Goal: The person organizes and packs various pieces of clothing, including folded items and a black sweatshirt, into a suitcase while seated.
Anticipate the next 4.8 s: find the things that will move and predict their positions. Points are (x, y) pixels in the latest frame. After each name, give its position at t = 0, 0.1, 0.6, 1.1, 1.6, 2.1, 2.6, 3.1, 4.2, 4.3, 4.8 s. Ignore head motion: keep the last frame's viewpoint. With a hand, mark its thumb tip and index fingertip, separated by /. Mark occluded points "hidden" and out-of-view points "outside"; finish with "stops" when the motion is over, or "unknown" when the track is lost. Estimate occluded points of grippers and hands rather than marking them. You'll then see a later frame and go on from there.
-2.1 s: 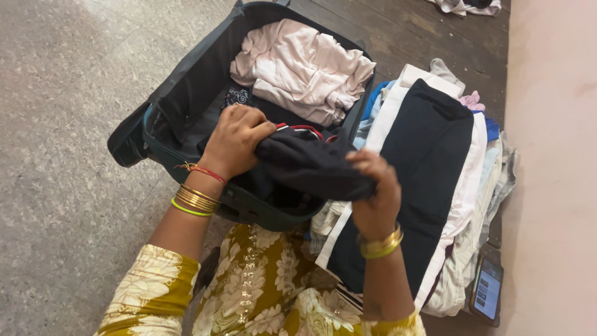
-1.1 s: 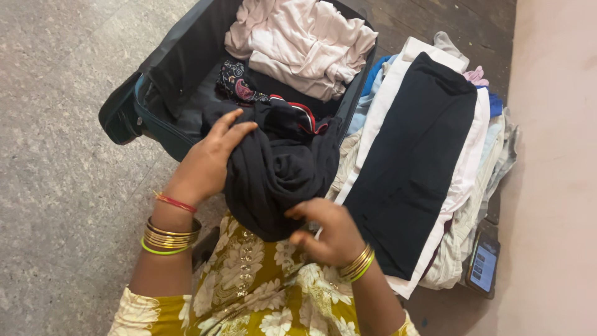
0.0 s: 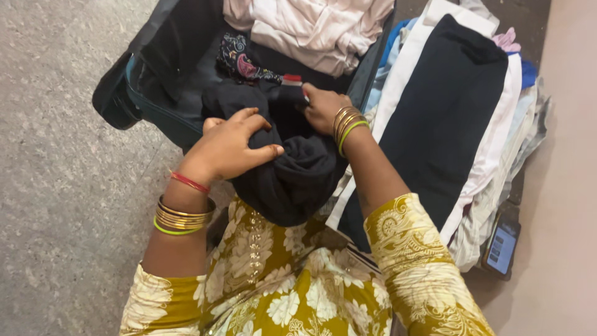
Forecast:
black polo shirt with red and white trim: (287, 157) (289, 156) (296, 141) (304, 145) (312, 145) (314, 165) (322, 169) (326, 183) (484, 166) (416, 192) (491, 234)
left hand: (278, 152)/(266, 125) (276, 153)/(269, 127) (261, 152)/(268, 119) (257, 151)/(265, 117) (274, 146)/(259, 123) (262, 146)/(255, 113) (282, 147)/(246, 116) (268, 130)/(246, 117) (465, 218)/(507, 197) (468, 259)/(516, 259) (456, 240)/(483, 210)
right hand: (303, 109)/(306, 96) (299, 101)/(311, 93) (343, 82)/(352, 63) (385, 96)/(379, 90) (384, 141)/(380, 127) (379, 194)/(387, 164) (384, 229)/(400, 206) (423, 217)/(422, 199) (444, 241)/(463, 219) (448, 245)/(471, 219) (550, 278)/(549, 241)

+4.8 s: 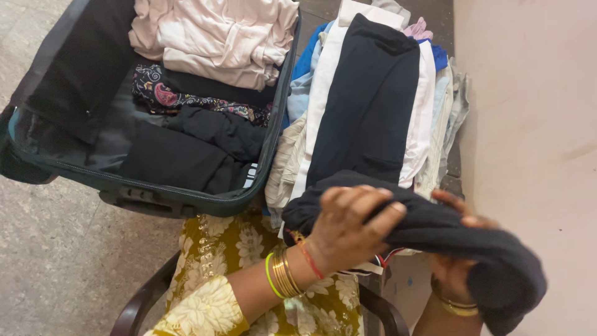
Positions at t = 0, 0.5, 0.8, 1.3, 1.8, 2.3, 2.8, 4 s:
black polo shirt with red and white trim: (420, 222) (438, 193) (435, 193) (353, 187) (394, 182) (363, 197) (369, 193) (345, 184)
left hand: (391, 234)/(401, 204) (351, 195)/(352, 161) (352, 181)/(358, 135) (367, 201)/(365, 197) (376, 151)/(390, 138) (369, 174)/(375, 142) (357, 171)/(357, 149) (348, 148)/(352, 134)
right hand: (479, 255)/(474, 217) (577, 260)/(569, 226) (571, 268)/(556, 230) (361, 218)/(367, 220) (457, 199)/(444, 176) (403, 189)/(396, 169) (425, 183)/(413, 167) (361, 192)/(364, 172)

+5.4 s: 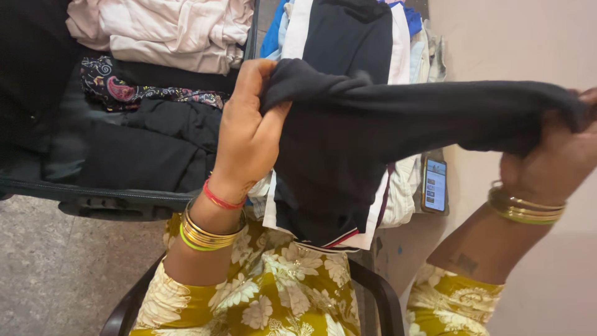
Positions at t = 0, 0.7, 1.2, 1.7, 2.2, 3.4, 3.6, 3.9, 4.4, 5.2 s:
black polo shirt with red and white trim: (345, 135) (379, 129) (390, 164) (340, 161) (336, 157) (333, 183) (324, 138) (320, 90) (318, 106) (316, 101)
left hand: (285, 98)/(283, 72) (388, 198)/(442, 189) (373, 165)/(347, 98) (294, 91)/(286, 53) (265, 100)/(277, 56) (246, 194)/(291, 188) (291, 37)/(332, 17) (313, 14)/outside (295, 132)/(263, 110) (285, 144)/(273, 138)
right hand: (540, 110)/(559, 113) (383, 149)/(379, 142) (425, 124)/(417, 110) (412, 149)/(407, 139) (438, 161)/(437, 148) (457, 201)/(443, 184) (465, 109)/(449, 94) (451, 26)/outside (340, 156)/(337, 150) (306, 185)/(316, 161)

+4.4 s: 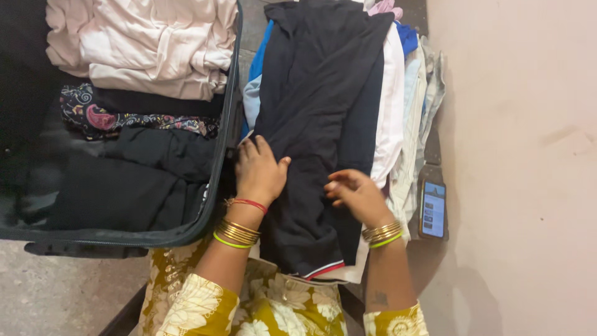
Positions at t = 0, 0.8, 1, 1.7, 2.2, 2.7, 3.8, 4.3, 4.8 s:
black polo shirt with red and white trim: (312, 131) (309, 129) (314, 131) (326, 142) stops
left hand: (288, 157)/(256, 134) (276, 173)/(264, 165) (292, 158)/(274, 158) (324, 253)/(305, 227) (298, 245)/(284, 190) (294, 244)/(273, 189) (269, 243)/(285, 221) (273, 239)/(279, 225) (259, 239)/(269, 223)
right hand: (334, 183)/(331, 176) (297, 214)/(308, 189) (300, 209)/(310, 186) (363, 197)/(357, 172) (397, 209)/(378, 186) (380, 223)/(386, 200) (380, 233)/(376, 232) (381, 235)/(401, 224) (371, 241)/(379, 232)

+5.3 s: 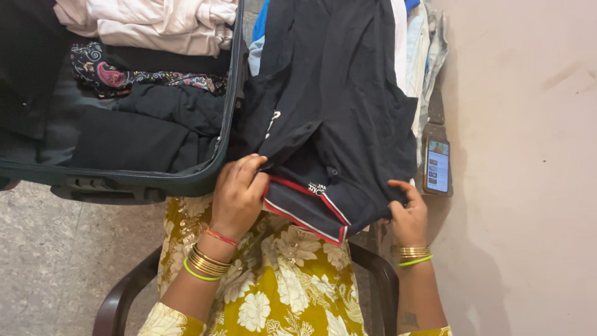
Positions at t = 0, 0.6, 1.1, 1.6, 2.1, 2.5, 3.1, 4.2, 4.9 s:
black polo shirt with red and white trim: (328, 103) (334, 103) (332, 95) (328, 95) (332, 95) (329, 96) (329, 107) (327, 98) (323, 89)
left hand: (264, 181)/(263, 179) (263, 189)/(263, 186) (263, 206)/(278, 196) (282, 210)/(273, 188) (295, 215)/(287, 211) (293, 224)/(292, 197) (288, 216)/(281, 198) (302, 219)/(302, 207) (298, 227)/(304, 209)
right hand: (391, 203)/(390, 183) (332, 236)/(335, 202) (346, 228)/(334, 209) (336, 227)/(326, 217) (324, 238)/(322, 229) (319, 233)/(322, 221) (318, 218)/(319, 200) (306, 216)/(309, 207) (307, 208)/(303, 179)

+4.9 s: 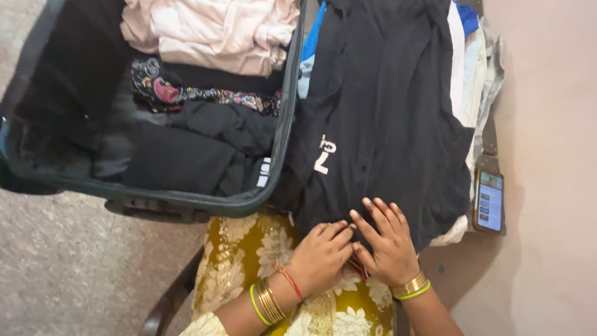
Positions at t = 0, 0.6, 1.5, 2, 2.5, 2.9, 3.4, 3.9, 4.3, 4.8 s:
black polo shirt with red and white trim: (384, 121) (387, 124) (387, 124) (387, 124) (387, 124) (387, 124) (388, 132) (393, 134) (400, 124) (402, 114)
left hand: (344, 262)/(351, 243) (332, 275)/(345, 248) (335, 271)/(349, 245) (331, 260)/(347, 242) (335, 263)/(348, 244) (345, 258)/(353, 241) (357, 211)/(358, 202) (369, 157)/(362, 126) (366, 152)/(347, 122) (362, 150)/(347, 117)
right hand: (356, 243)/(355, 212) (352, 244)/(354, 211) (360, 252)/(359, 215) (363, 251)/(358, 216) (361, 251)/(357, 215) (364, 248)/(357, 213) (383, 243)/(380, 211) (420, 136)/(427, 123) (445, 103)/(448, 84) (459, 79)/(454, 73)

